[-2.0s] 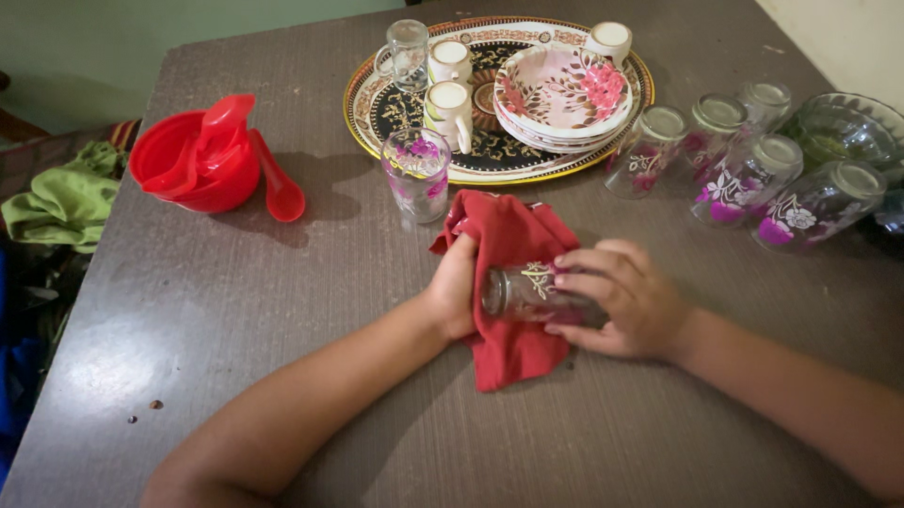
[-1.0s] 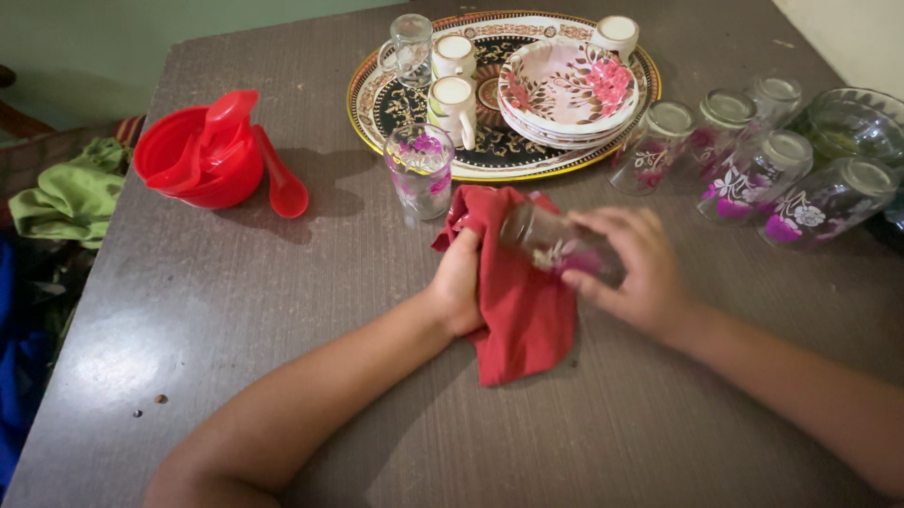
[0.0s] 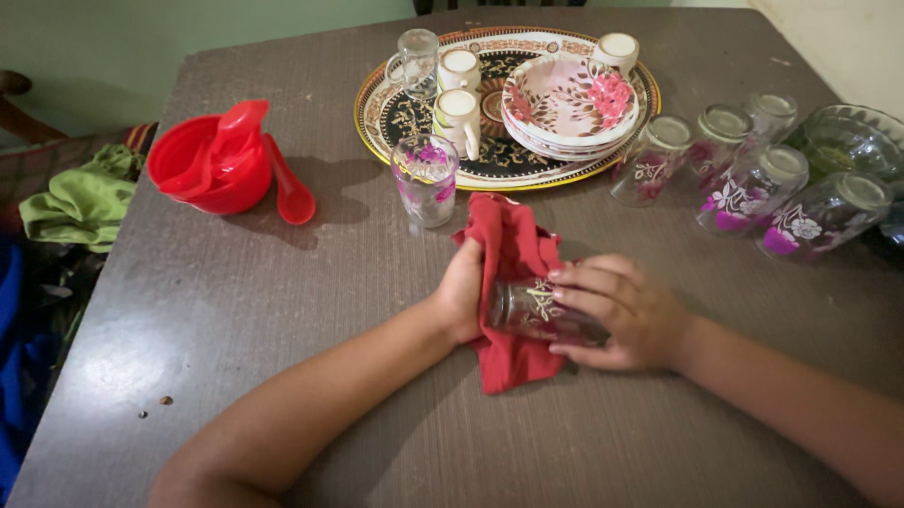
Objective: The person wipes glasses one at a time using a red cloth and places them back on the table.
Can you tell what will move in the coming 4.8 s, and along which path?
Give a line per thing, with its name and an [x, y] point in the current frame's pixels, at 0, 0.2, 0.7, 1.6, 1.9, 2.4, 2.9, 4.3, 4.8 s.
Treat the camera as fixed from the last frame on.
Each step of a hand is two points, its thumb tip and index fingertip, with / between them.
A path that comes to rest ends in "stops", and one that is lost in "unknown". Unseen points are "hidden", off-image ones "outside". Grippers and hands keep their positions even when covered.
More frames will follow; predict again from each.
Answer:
red cloth: [514, 275] [514, 274] [522, 269] [520, 250] [528, 270] [563, 207] [557, 207] [546, 255] [565, 258]
drinking glass with purple flower print: [548, 310] [548, 311] [580, 227] [537, 275] [586, 214] [627, 242] [606, 220] [583, 228] [593, 248]
left hand: [488, 217]/[545, 234] [486, 218]/[546, 235] [487, 221]/[527, 228] [468, 197]/[551, 208] [495, 218]/[543, 211] [588, 270]/[602, 224] [584, 223]/[614, 191] [543, 199]/[563, 164] [571, 260]/[585, 174]
right hand: [557, 347]/[557, 294] [558, 345]/[558, 294] [573, 255]/[597, 197] [556, 315]/[553, 255] [597, 240]/[609, 195] [650, 199]/[598, 197] [641, 181]/[596, 172] [570, 251]/[589, 212] [572, 274]/[576, 215]

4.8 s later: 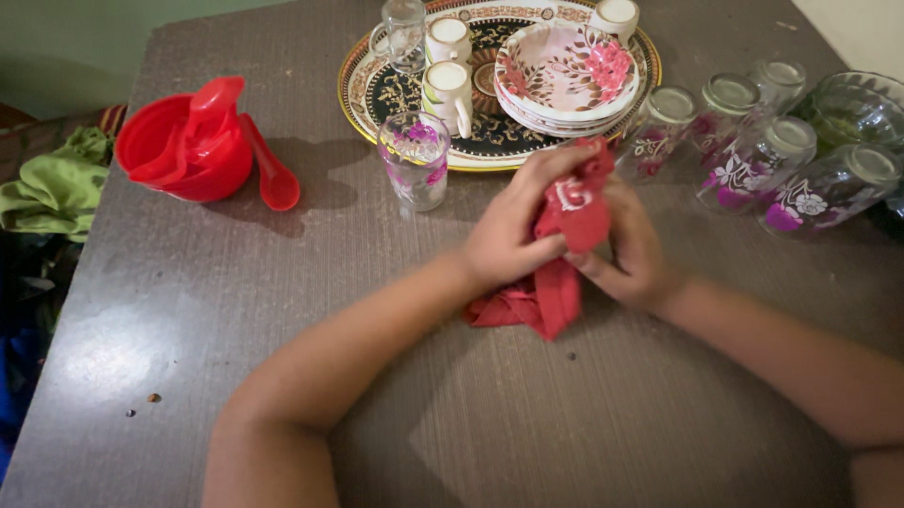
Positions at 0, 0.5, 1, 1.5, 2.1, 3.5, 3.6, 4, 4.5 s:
red cloth: [562, 240] [530, 273] [610, 255] [557, 264] [514, 222] [568, 243] [564, 223] [516, 215] [561, 243]
drinking glass with purple flower print: [590, 229] [563, 244] [632, 248] [612, 233] [586, 214] [590, 169] [569, 156] [556, 164] [582, 175]
left hand: [569, 242]/[583, 151] [507, 179]/[560, 168] [633, 297]/[655, 207] [593, 244]/[616, 192] [591, 192]/[578, 151] [591, 212]/[563, 124] [583, 193]/[534, 113] [552, 173]/[550, 120] [591, 220]/[553, 130]
right hand: [570, 256]/[573, 194] [556, 287]/[559, 209] [639, 182]/[573, 166] [629, 188]/[611, 149] [596, 227]/[594, 134] [583, 197]/[598, 128] [614, 171]/[623, 123] [558, 239]/[575, 141] [583, 207]/[582, 104]

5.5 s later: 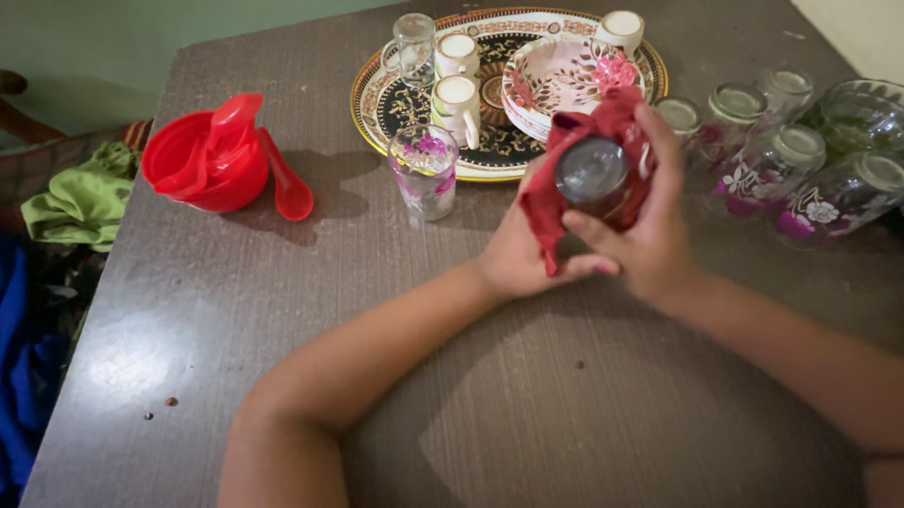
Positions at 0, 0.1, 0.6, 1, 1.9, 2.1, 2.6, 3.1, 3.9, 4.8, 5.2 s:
red cloth: [565, 183] [589, 165] [581, 188] [580, 209] [565, 167] [575, 137] [536, 156] [565, 205] [555, 173] [609, 212] [529, 199]
drinking glass with purple flower print: [596, 176] [568, 199] [601, 238] [614, 237] [570, 200] [576, 186] [586, 210] [623, 152] [560, 230] [677, 128] [601, 191]
left hand: [609, 277]/[574, 150] [582, 281]/[557, 147] [601, 309]/[604, 202] [622, 312]/[610, 185] [540, 179]/[528, 134] [564, 201]/[528, 134] [519, 167]/[505, 110] [547, 180]/[571, 181] [538, 162]/[557, 157] [577, 225]/[594, 193] [536, 170]/[510, 149]
right hand: [569, 219]/[647, 118] [593, 254]/[637, 163] [640, 184]/[611, 133] [633, 169]/[601, 158] [548, 277]/[546, 205] [569, 232]/[613, 119] [593, 228]/[564, 174] [589, 212]/[612, 98] [567, 244]/[542, 195] [700, 133]/[696, 111] [570, 224]/[638, 158]

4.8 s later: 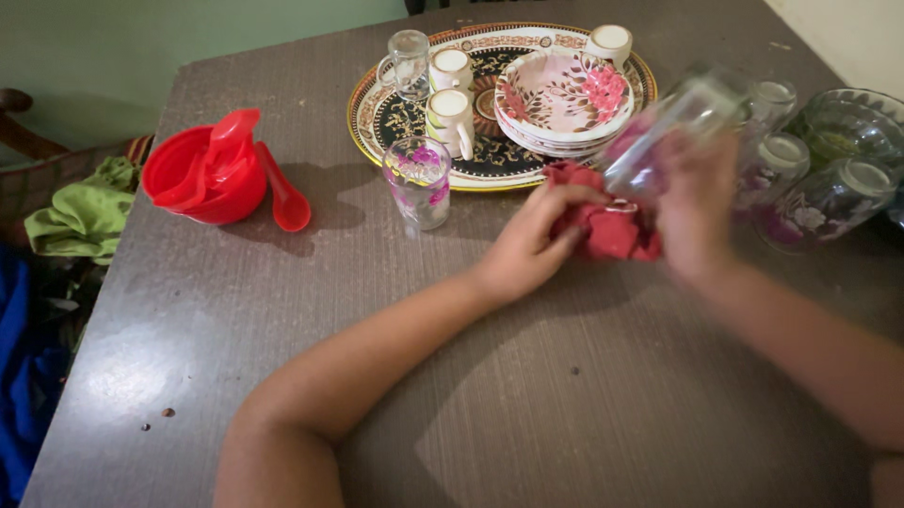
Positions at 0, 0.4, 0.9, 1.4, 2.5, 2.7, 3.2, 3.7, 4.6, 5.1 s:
red cloth: [605, 220] [528, 208] [527, 212] [569, 195] [557, 195] [553, 179] [536, 182] [560, 178] [577, 169] [572, 195]
drinking glass with purple flower print: [670, 138] [596, 200] [590, 193] [633, 159] [607, 170] [598, 180] [563, 215] [615, 167] [611, 160] [603, 187]
left hand: [574, 233]/[590, 202] [534, 180]/[508, 159] [511, 159]/[552, 166] [567, 247]/[564, 165] [539, 204]/[537, 164] [537, 182]/[546, 165] [509, 164]/[527, 162] [529, 173]/[538, 163] [544, 181]/[561, 163] [546, 197]/[551, 169]
right hand: [691, 143]/[688, 122] [565, 233]/[631, 167] [561, 226]/[620, 160] [624, 184]/[652, 145] [606, 192]/[620, 156] [582, 208]/[625, 142] [545, 250]/[577, 199] [605, 195]/[649, 142] [612, 182]/[637, 140] [592, 220]/[605, 177]

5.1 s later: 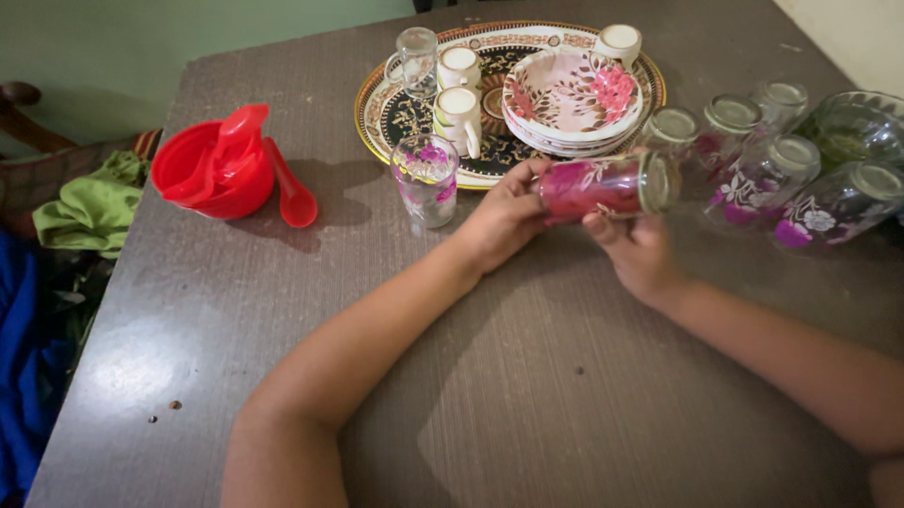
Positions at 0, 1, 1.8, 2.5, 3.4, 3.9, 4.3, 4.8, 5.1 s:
red cloth: [576, 195] [573, 196] [557, 180] [561, 202] [545, 181] [531, 190] [533, 196] [532, 198] [546, 199]
drinking glass with purple flower print: [607, 188] [608, 178] [609, 183] [616, 169] [602, 191] [559, 226] [568, 224] [565, 225] [624, 189]
left hand: [550, 197]/[555, 168] [541, 189]/[553, 171] [541, 177]/[560, 151] [550, 198]/[562, 165] [538, 172]/[545, 153] [524, 171]/[542, 171] [524, 160]/[538, 168] stops
right hand: [596, 221]/[610, 177] [623, 195]/[639, 155] [576, 223]/[637, 157] [636, 178]/[641, 167] [577, 219]/[637, 163] [539, 267]/[564, 197] [548, 268]/[576, 195] [545, 265]/[574, 197] [607, 219]/[644, 149]

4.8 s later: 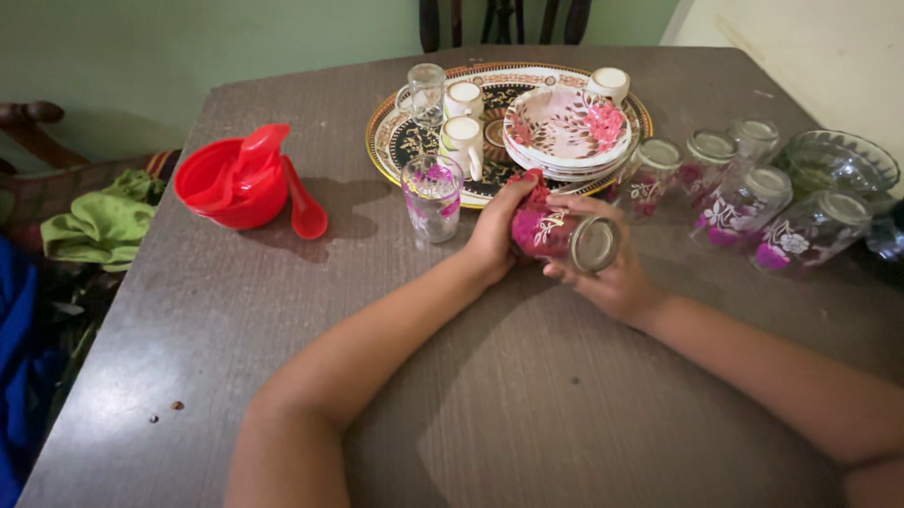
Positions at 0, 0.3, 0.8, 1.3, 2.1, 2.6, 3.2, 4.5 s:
red cloth: [533, 214] [546, 216] [528, 204] [537, 214] [562, 266] [546, 254] [529, 236] [528, 252]
drinking glass with purple flower print: [565, 236] [618, 205] [572, 232] [587, 211] [628, 177] [620, 185] [608, 202] [579, 223]
left hand: [526, 180]/[541, 183] [529, 178]/[542, 178] [519, 180]/[527, 168] [530, 182]/[539, 180] [579, 218]/[591, 221] [538, 183]/[557, 200] [506, 178]/[518, 170] [498, 185]/[529, 185]
right hand: [546, 274]/[573, 210] [604, 231]/[636, 170] [563, 272]/[587, 200] [581, 219]/[585, 176] [639, 195]/[641, 178] [623, 207]/[629, 181] [598, 242]/[630, 182] [574, 256]/[588, 195]

